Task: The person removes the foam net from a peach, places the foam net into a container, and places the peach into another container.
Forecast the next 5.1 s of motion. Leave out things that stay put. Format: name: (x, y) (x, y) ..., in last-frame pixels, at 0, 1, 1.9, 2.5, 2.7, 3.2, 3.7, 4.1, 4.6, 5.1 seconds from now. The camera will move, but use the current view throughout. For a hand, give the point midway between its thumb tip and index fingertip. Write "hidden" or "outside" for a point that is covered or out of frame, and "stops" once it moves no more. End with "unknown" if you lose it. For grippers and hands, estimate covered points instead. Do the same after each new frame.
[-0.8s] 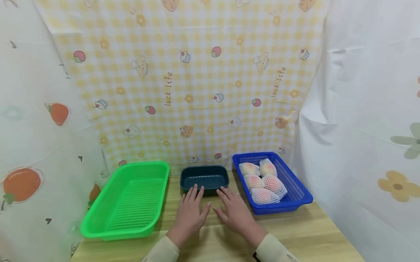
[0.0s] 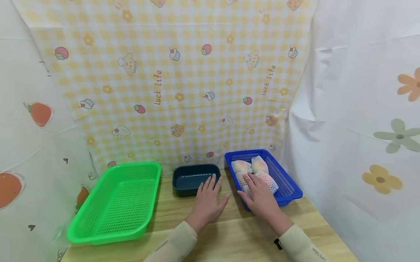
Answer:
left hand: (223, 188) (246, 184) unknown
right hand: (239, 185) (257, 180) (250, 186) (249, 193) (248, 193) (246, 192) (245, 192) (245, 193) (248, 191) (252, 186)

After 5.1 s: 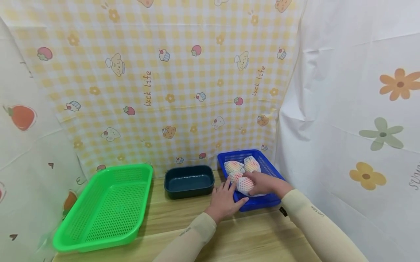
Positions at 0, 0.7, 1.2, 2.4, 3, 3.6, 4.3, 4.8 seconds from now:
pink-yellow peach: (246, 186) (239, 182) (223, 186) (198, 195) (195, 209) (195, 213) (197, 212) (199, 212)
white foam net: (245, 186) (239, 182) (222, 186) (197, 195) (195, 209) (194, 213) (196, 212) (199, 212)
left hand: (240, 191) (221, 187) (199, 189) (174, 188) (174, 192) (176, 194) (177, 196) (182, 199)
right hand: (245, 186) (235, 184) (219, 187) (194, 199) (192, 212) (190, 215) (191, 208) (197, 198)

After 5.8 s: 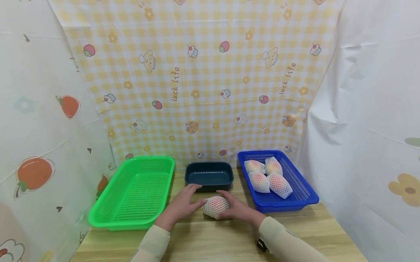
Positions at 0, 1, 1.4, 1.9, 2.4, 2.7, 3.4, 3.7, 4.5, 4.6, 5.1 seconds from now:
pink-yellow peach: (217, 207) (217, 204) (218, 196) (220, 191) (219, 192) (219, 193) (216, 194) (215, 194) (213, 194) stops
white foam net: (217, 207) (216, 204) (218, 196) (219, 191) (218, 192) (217, 193) (214, 194) stops
right hand: (214, 204) (214, 204) (215, 196) (216, 192) (215, 193) (214, 194) (211, 195) stops

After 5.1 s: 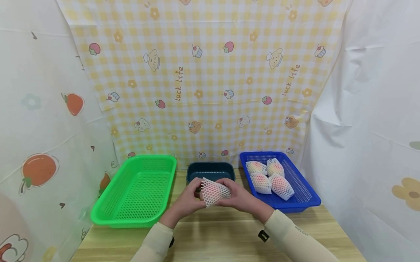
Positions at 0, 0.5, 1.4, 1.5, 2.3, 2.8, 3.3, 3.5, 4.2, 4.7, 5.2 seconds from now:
pink-yellow peach: (213, 192) (210, 192) (207, 193) (207, 193) (207, 193) (204, 193) (204, 193) stops
white foam net: (215, 192) (215, 191) (217, 191) (217, 191) (221, 193) (221, 187) (219, 174) (218, 171) (216, 166) (214, 162) (214, 158)
right hand: (212, 195) (213, 194) (216, 195) (217, 195) (219, 195) (223, 187) (223, 176) (221, 172) (218, 166) (216, 163) (217, 160)

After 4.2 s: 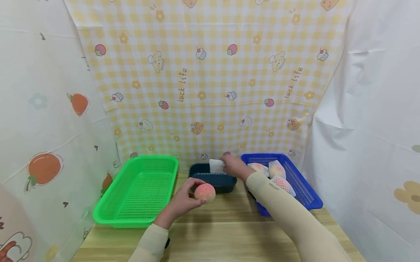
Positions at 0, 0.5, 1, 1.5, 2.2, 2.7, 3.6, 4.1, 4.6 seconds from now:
white foam net: (218, 167) (217, 163) (216, 159) (216, 167) (215, 177) (216, 179) (220, 179) stops
right hand: (220, 167) (218, 164) (219, 161) (219, 167) (216, 182) (217, 184) (218, 178) (216, 179) (216, 190)

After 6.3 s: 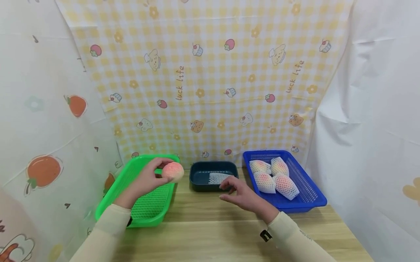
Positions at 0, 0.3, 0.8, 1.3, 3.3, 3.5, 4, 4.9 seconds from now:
pink-yellow peach: (173, 172) (164, 167) (151, 158) (143, 152) hidden hidden (146, 170) (149, 173)
left hand: (170, 171) (161, 165) (147, 156) (140, 150) unknown
right hand: (218, 194) (219, 196) (220, 197) (220, 198) (222, 204) stops

